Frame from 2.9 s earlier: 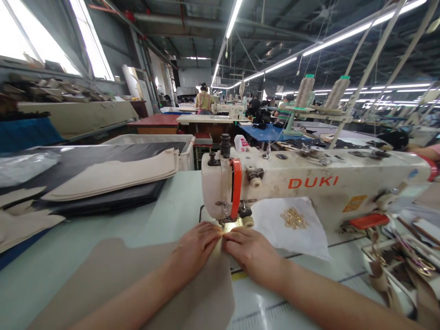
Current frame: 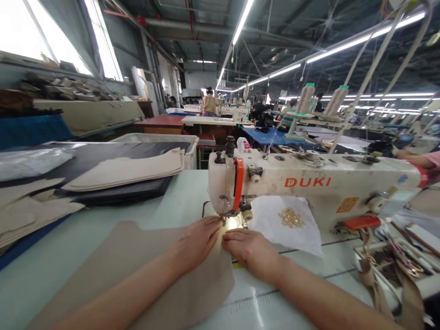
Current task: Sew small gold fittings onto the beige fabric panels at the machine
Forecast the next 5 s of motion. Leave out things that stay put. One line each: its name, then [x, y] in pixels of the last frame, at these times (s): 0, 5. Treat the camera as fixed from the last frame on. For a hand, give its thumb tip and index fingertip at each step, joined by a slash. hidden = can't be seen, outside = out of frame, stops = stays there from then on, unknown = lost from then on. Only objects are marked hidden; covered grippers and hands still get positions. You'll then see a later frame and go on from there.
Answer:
beige fabric panel: [141, 271] [128, 170]
beige fabric panel: [21, 192] [129, 291]
right hand: [227, 256]/[222, 258] [210, 299]/[204, 286]

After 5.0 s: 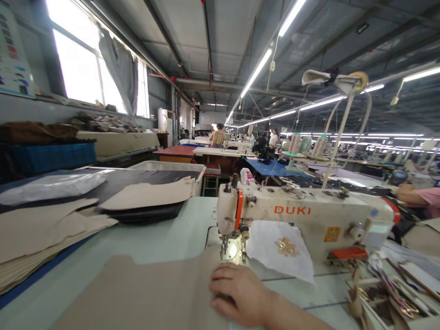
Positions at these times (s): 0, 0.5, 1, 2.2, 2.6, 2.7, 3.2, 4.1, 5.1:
beige fabric panel: [148, 295] [149, 292] [148, 289] [179, 271] [176, 271] [177, 271] [175, 272] [146, 283] [146, 283]
right hand: [213, 307]/[208, 298] [213, 307]/[210, 298] [218, 289]/[209, 269] [283, 240]/[281, 243] [279, 241]/[280, 245] [277, 241]/[279, 244] [275, 240]/[275, 244] [231, 264]/[231, 265] [226, 268]/[221, 265]

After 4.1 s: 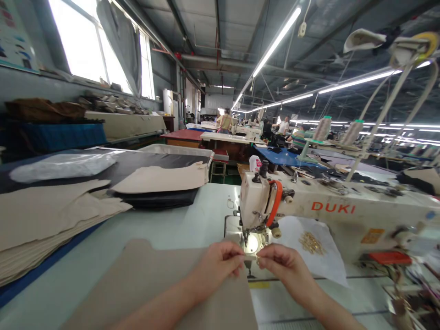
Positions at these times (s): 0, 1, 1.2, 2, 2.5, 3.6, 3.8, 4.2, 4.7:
small gold ring fitting: [258, 259] [249, 259] [250, 262] [245, 260] [240, 263] [243, 257] [243, 260] [244, 258] [240, 257]
small beige fabric strip: [250, 258] [246, 257] [247, 256] [241, 261] [241, 264] [245, 259] [245, 261] [246, 259] [244, 257]
left hand: [246, 258]/[245, 261] [251, 265]/[245, 266] [250, 263]/[243, 263] [248, 261]/[240, 263] [235, 267]/[235, 267] [244, 259]/[236, 260] [243, 261]/[238, 260] [244, 260]/[244, 268] [240, 260]/[240, 268]
right hand: [258, 261]/[258, 261] [253, 264]/[246, 260] [249, 263]/[249, 260] [246, 261]/[249, 260] [243, 268]/[245, 270] [244, 260]/[246, 260] [245, 261]/[245, 265] [246, 258]/[245, 263] [246, 262]/[242, 265]

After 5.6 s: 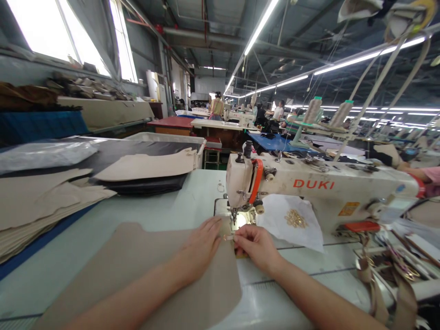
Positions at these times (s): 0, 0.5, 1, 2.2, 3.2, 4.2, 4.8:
beige fabric panel: [151, 271] [145, 288] [149, 287] [156, 276] [166, 268] [157, 279] [174, 250]
left hand: [219, 236]/[224, 222] [218, 245]/[224, 237] [224, 238]/[226, 248] [227, 238]/[226, 250] [229, 235]/[229, 243] [227, 240]/[233, 243] [234, 228]/[239, 231]

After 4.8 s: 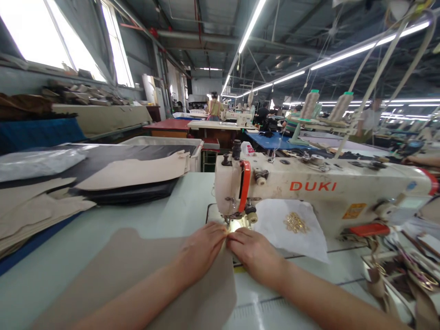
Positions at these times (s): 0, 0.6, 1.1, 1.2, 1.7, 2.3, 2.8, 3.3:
beige fabric panel: [144, 277] [152, 267] [150, 268] [150, 269] [143, 277] [150, 270] [153, 263] [153, 266]
left hand: [226, 238]/[233, 241] [227, 232]/[232, 233] [226, 231]/[232, 234] [226, 231]/[232, 235] [225, 235]/[230, 233] stops
right hand: [230, 253]/[229, 253] [232, 246]/[229, 245] [231, 245]/[228, 244] [231, 246]/[228, 244] [230, 253]/[229, 254] [230, 254]/[229, 253] [231, 249]/[227, 250] [230, 249]/[227, 249]

